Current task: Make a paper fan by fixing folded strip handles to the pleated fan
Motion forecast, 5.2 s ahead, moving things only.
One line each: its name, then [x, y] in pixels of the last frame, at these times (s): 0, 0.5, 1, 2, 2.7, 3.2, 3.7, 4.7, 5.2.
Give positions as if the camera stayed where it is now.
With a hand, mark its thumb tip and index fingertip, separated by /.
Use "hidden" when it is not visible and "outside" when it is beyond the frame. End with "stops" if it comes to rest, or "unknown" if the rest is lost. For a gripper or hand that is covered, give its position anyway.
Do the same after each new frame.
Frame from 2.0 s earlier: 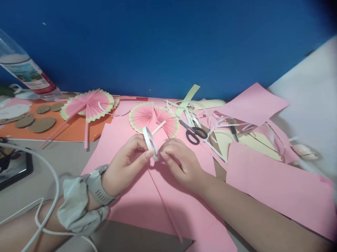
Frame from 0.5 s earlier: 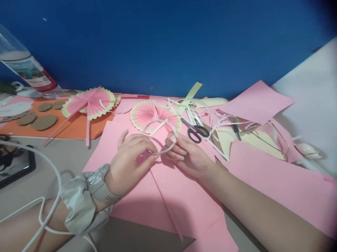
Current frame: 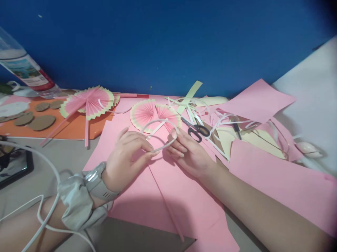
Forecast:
white double-sided tape roll: [160, 136] [156, 143] [160, 140] [153, 137] [153, 139] [154, 141] [155, 137] [151, 131] [145, 131]
left hand: [155, 152]/[150, 155] [154, 158]/[159, 148] [153, 157]/[159, 154] [155, 154]/[157, 148] [156, 157]/[160, 151] [157, 156]/[160, 150] [156, 153]/[160, 149] [145, 139]/[147, 138] [143, 140]/[149, 140]
right hand: [175, 130]/[176, 139] [159, 153]/[158, 156] [159, 151]/[160, 155] [161, 152]/[163, 147] [163, 155]/[164, 153] [163, 152]/[169, 149] [163, 152]/[166, 149] [172, 145]/[173, 148] [159, 148]/[171, 153]

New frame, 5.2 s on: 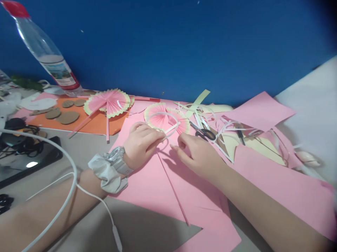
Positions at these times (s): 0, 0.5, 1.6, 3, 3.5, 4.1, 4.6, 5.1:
white double-sided tape roll: [162, 130] [162, 131] [178, 152] [166, 139] [166, 138] [160, 139] stops
left hand: [160, 138]/[164, 138] [159, 140]/[164, 140] [169, 163]/[174, 165] [154, 141]/[156, 147] [156, 141]/[157, 147] [155, 146]/[154, 147] stops
right hand: [173, 146]/[183, 151] [188, 143]/[188, 130] [195, 212]/[205, 228] [197, 214]/[205, 231] [199, 216]/[203, 232] [200, 215]/[207, 230] [199, 216]/[206, 232] [197, 216]/[203, 232]

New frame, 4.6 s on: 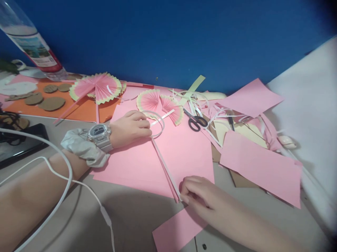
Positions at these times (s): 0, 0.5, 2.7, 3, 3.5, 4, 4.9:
white double-sided tape roll: [152, 124] [153, 124] [139, 98] [141, 102] [143, 101] [143, 104] [145, 105]
black-handled scissors: [195, 120] [195, 120] [195, 120] [195, 120] [198, 119] [228, 99] [184, 108]
left hand: [148, 133]/[148, 135] [146, 132]/[149, 136] [136, 110]/[144, 109] [138, 111]/[147, 111] [141, 115]/[148, 110] [144, 118]/[148, 112] [143, 116]/[150, 113]
right hand: [187, 193]/[193, 206] [186, 193]/[190, 205] [156, 208]/[163, 210] [202, 120]/[203, 120] [204, 123]/[205, 123] [230, 100]/[230, 100] [193, 110]/[191, 101]

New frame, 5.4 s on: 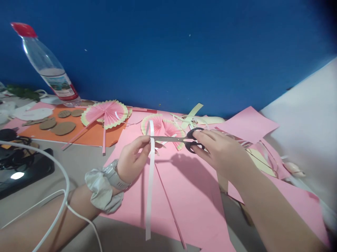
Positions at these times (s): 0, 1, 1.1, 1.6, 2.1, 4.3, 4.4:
black-handled scissors: [184, 139] [184, 142] [184, 142] [183, 141] [183, 139] hidden [215, 139]
cut strip of white tape: hidden hidden hidden hidden [150, 163] [145, 169] [144, 169]
right hand: [194, 142]/[194, 139] [193, 143]/[198, 146] [194, 142]/[198, 147] [194, 142]/[194, 142] [193, 142]/[193, 138] unknown

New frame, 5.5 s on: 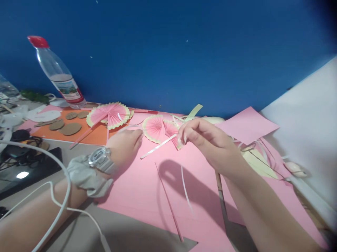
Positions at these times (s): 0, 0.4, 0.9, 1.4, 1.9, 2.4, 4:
white double-sided tape roll: [142, 137] [134, 138] [124, 139] stops
folded pink paper strip: [168, 201] [168, 201] [168, 201] [168, 201] [169, 201] [156, 202] hidden
cut strip of white tape: [183, 175] [156, 168] [155, 184] [170, 176] [269, 194] [241, 196] [189, 185]
left hand: [143, 137]/[141, 141] [151, 140]/[151, 139] [175, 156]/[175, 172] [167, 144]/[175, 161] [168, 169]/[155, 168] [164, 163]/[156, 160] unknown
right hand: [187, 129]/[187, 140] [177, 136]/[182, 147] [185, 139]/[172, 144] [197, 140]/[198, 148] [223, 130]/[231, 144] [202, 142]/[205, 143] [194, 159]/[188, 154]

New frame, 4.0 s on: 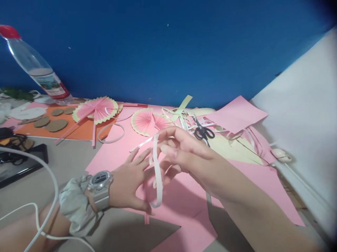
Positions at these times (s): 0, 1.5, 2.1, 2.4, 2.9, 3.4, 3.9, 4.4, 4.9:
cut strip of white tape: [157, 170] [155, 173] [155, 140] [188, 111] [155, 161] [149, 169] [146, 165] stops
right hand: [163, 145]/[159, 141] [183, 126]/[169, 134] [149, 158]/[154, 162] [160, 145]/[162, 144] [149, 174]/[150, 173] [145, 184]/[149, 186] [144, 186]/[145, 188] stops

